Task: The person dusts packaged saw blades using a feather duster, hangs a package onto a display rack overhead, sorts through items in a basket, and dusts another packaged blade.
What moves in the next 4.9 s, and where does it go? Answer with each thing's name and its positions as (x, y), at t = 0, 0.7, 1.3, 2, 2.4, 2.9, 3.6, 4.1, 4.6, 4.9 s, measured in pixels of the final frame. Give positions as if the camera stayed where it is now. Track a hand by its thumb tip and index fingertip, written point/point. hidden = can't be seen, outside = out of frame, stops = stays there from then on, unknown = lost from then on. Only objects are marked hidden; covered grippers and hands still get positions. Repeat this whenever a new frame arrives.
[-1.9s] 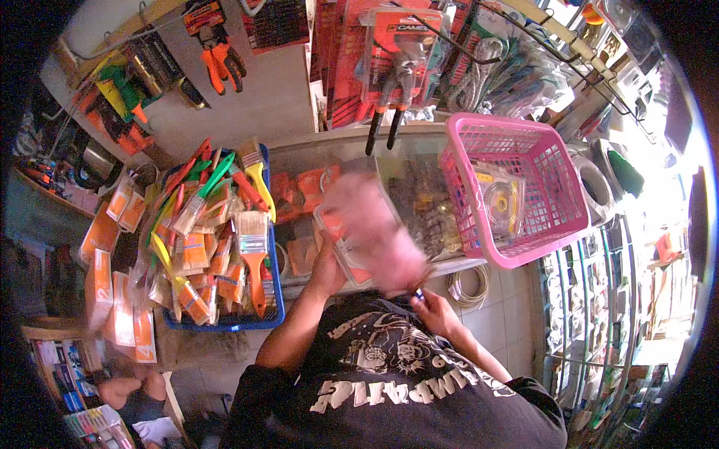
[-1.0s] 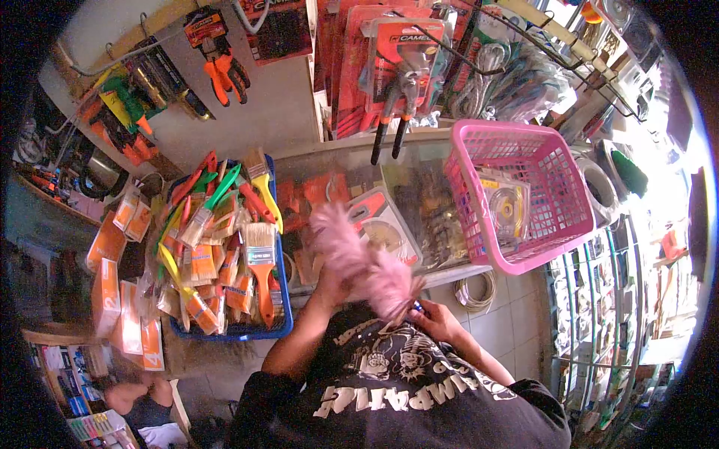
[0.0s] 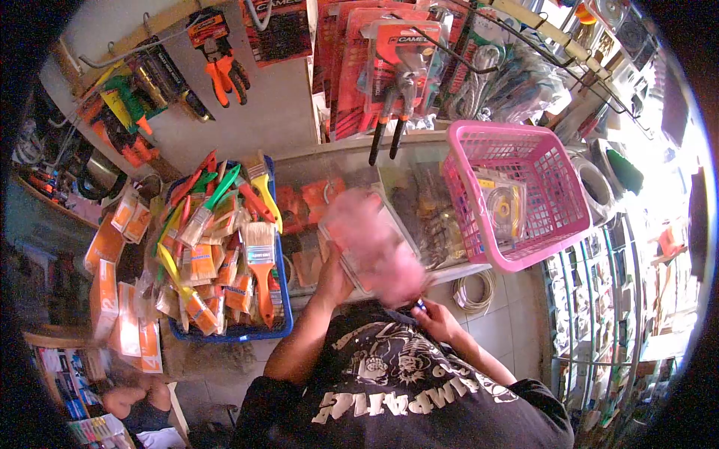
pink feather duster: (376, 249) (395, 242) (368, 267) (407, 230) (358, 251) (326, 203) (376, 114) (460, 126) (547, 120) (551, 139)
Makita saw blade package: (368, 239) (366, 239) (369, 242) (362, 244) (353, 213) (276, 195) (432, 16) (594, 74) (629, 141) (629, 161)
left hand: (330, 241)/(356, 233) (341, 241)/(361, 231) (335, 241)/(358, 231) (313, 242)/(345, 224) (317, 239)/(323, 223) (227, 237)/(259, 191) (178, 122)/(296, 39) (605, 137)/(567, 86) unknown
right hand: (414, 312)/(414, 309) (419, 306)/(413, 303) (421, 316)/(423, 314) (422, 313)/(423, 307) (414, 313)/(415, 303) (417, 285)/(421, 280) (492, 259)/(480, 254) (536, 258)/(526, 260) (557, 258)/(545, 256) (553, 275)/(541, 277)

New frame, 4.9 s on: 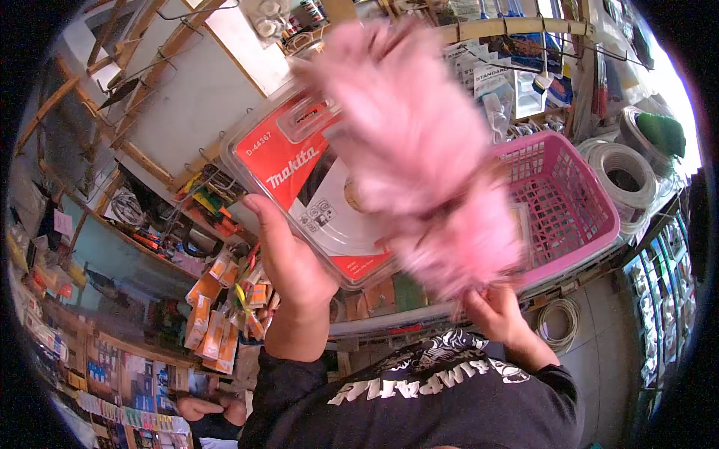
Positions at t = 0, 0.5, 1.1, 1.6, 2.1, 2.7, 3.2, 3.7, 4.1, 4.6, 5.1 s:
pink feather duster: (425, 166) (454, 171) (376, 208) (366, 197) (356, 213) (348, 221) (379, 211) (370, 229) (358, 259) (384, 237) (415, 211)
Makita saw blade package: (334, 183) (345, 190) (310, 216) (293, 221) (301, 216) (309, 213) (303, 224) (340, 196) (359, 186) (385, 181) (390, 176)
left hand: (245, 196)/(290, 148) (255, 210)/(300, 166) (248, 250)/(263, 197) (223, 240)/(251, 193) (229, 236)/(262, 195) (237, 236)/(271, 200) (239, 239)/(269, 202) (273, 225)/(303, 193) (279, 204)/(314, 173) (311, 219)/(327, 165) (316, 181)/(348, 161)
right hand: (461, 299)/(459, 301) (468, 305)/(464, 306) (436, 318)/(436, 312) (424, 305)/(419, 296) (419, 306)/(418, 301) (419, 320)/(416, 313) (430, 311)/(421, 305) (444, 309)/(435, 302) (438, 322)/(441, 321) (457, 314)/(454, 314) (462, 311)/(457, 311)

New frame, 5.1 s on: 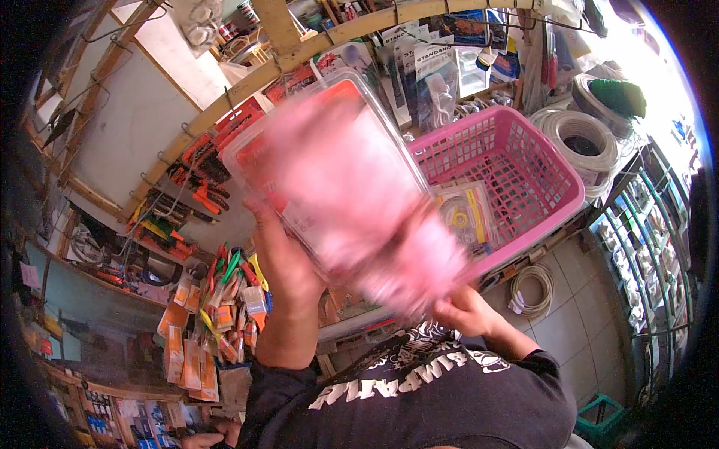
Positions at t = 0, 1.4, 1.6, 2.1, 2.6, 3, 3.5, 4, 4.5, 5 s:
pink feather duster: (365, 208) (330, 247) (325, 260) (330, 257) (338, 244) (339, 267) (315, 279) (330, 289) (322, 289) (332, 285)
Makita saw blade package: (329, 177) (332, 192) (333, 195) (327, 205) (319, 218) (318, 232) (305, 237) (297, 249) (302, 253) (319, 251)
left hand: (248, 196)/(282, 167) (260, 223)/(277, 189) (251, 228)/(270, 191) (260, 246)/(276, 202) (247, 251)/(276, 220) (254, 261)/(279, 231) (250, 268)/(272, 256) (252, 265)/(272, 241) (259, 269)/(280, 246) (278, 269)/(298, 253)
right hand: (433, 305)/(427, 305) (428, 312)/(422, 300) (427, 316)/(423, 307) (423, 318)/(420, 307) (419, 320)/(428, 317) (417, 328)/(424, 323) (390, 332)/(398, 326) (393, 342)/(403, 336) (384, 338)/(395, 335) (390, 339)/(400, 338)

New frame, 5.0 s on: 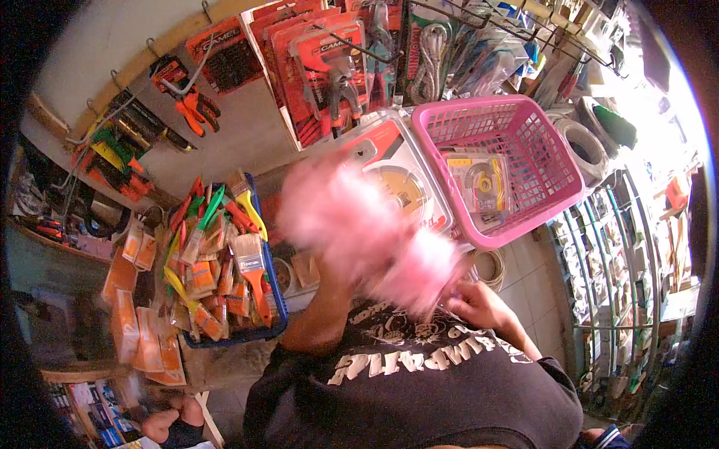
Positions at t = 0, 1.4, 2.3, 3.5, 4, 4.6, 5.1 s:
pink feather duster: (371, 236) (353, 248) (414, 180) (345, 237) (335, 226) (322, 236) (336, 244)
Makita saw blade package: (379, 191) (361, 185) (353, 201) (343, 194) (305, 206) (266, 218) (306, 203)
left hand: (318, 210)/(342, 191) (335, 225)/(318, 195) (297, 217)/(313, 187) (286, 220)/(304, 186) (245, 249)/(265, 203) (217, 267)/(233, 222) (274, 248)/(275, 217)
right hand: (450, 298)/(452, 297) (448, 292)/(452, 288) (449, 292)/(449, 293) (432, 295)/(438, 286) (431, 285)/(435, 277) (431, 278)/(430, 271) (438, 288)/(441, 281)

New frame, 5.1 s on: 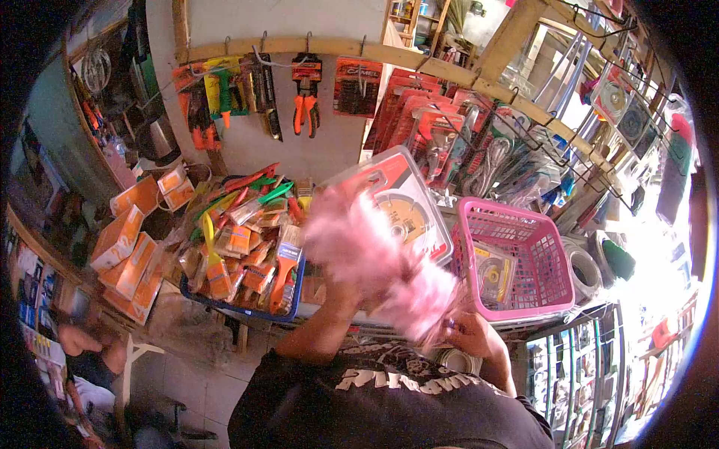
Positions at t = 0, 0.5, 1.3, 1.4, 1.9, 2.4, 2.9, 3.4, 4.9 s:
pink feather duster: (380, 264) (385, 276) (384, 262) (436, 229) (419, 242) (414, 238) (379, 260) (369, 280) (365, 247)
Makita saw blade package: (384, 218) (399, 222) (392, 220) (385, 234) (392, 235) (379, 238) (379, 227) (370, 230) (319, 251)
left hand: (346, 237)/(352, 219) (345, 229)/(369, 215) (341, 231)/(356, 216) (340, 226)/(359, 209) (346, 231)/(373, 224) (337, 239)/(357, 225) (357, 248)/(350, 229) (336, 241)/(340, 228) (286, 255)/(302, 243)
right hand: (446, 324)/(447, 323) (452, 332)/(451, 331) (444, 327)/(446, 327) (448, 319)/(445, 325) (446, 321)/(445, 322) (440, 322)/(443, 327) (434, 322)/(437, 325) (428, 322)/(433, 323) (400, 325)/(400, 321)

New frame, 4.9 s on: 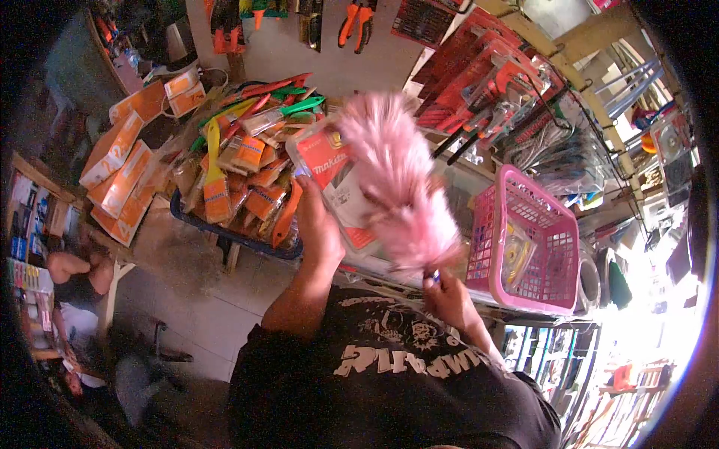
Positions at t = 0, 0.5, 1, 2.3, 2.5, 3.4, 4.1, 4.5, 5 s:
pink feather duster: (400, 189) (434, 182) (417, 181) (440, 261) (442, 282) (420, 228) (393, 231) (418, 223) (417, 222)
Makita saw blade package: (348, 183) (368, 173) (362, 186) (386, 232) (394, 232) (375, 213) (375, 221) (388, 221) (389, 226)
left hand: (308, 181)/(328, 169) (320, 169)/(349, 163) (318, 181)/(345, 167) (375, 219)/(374, 212) (380, 220)/(378, 214) (399, 219)/(402, 194) (404, 203)/(397, 181) (415, 221)/(417, 194) (405, 226)/(413, 196)
right hand: (421, 289)/(419, 283) (436, 281)/(437, 288) (430, 280)/(431, 279) (449, 320)/(444, 332) (455, 328)/(448, 338) (424, 295)/(421, 306) (422, 293)/(419, 303) (428, 290)/(425, 303) (430, 292)/(426, 301)

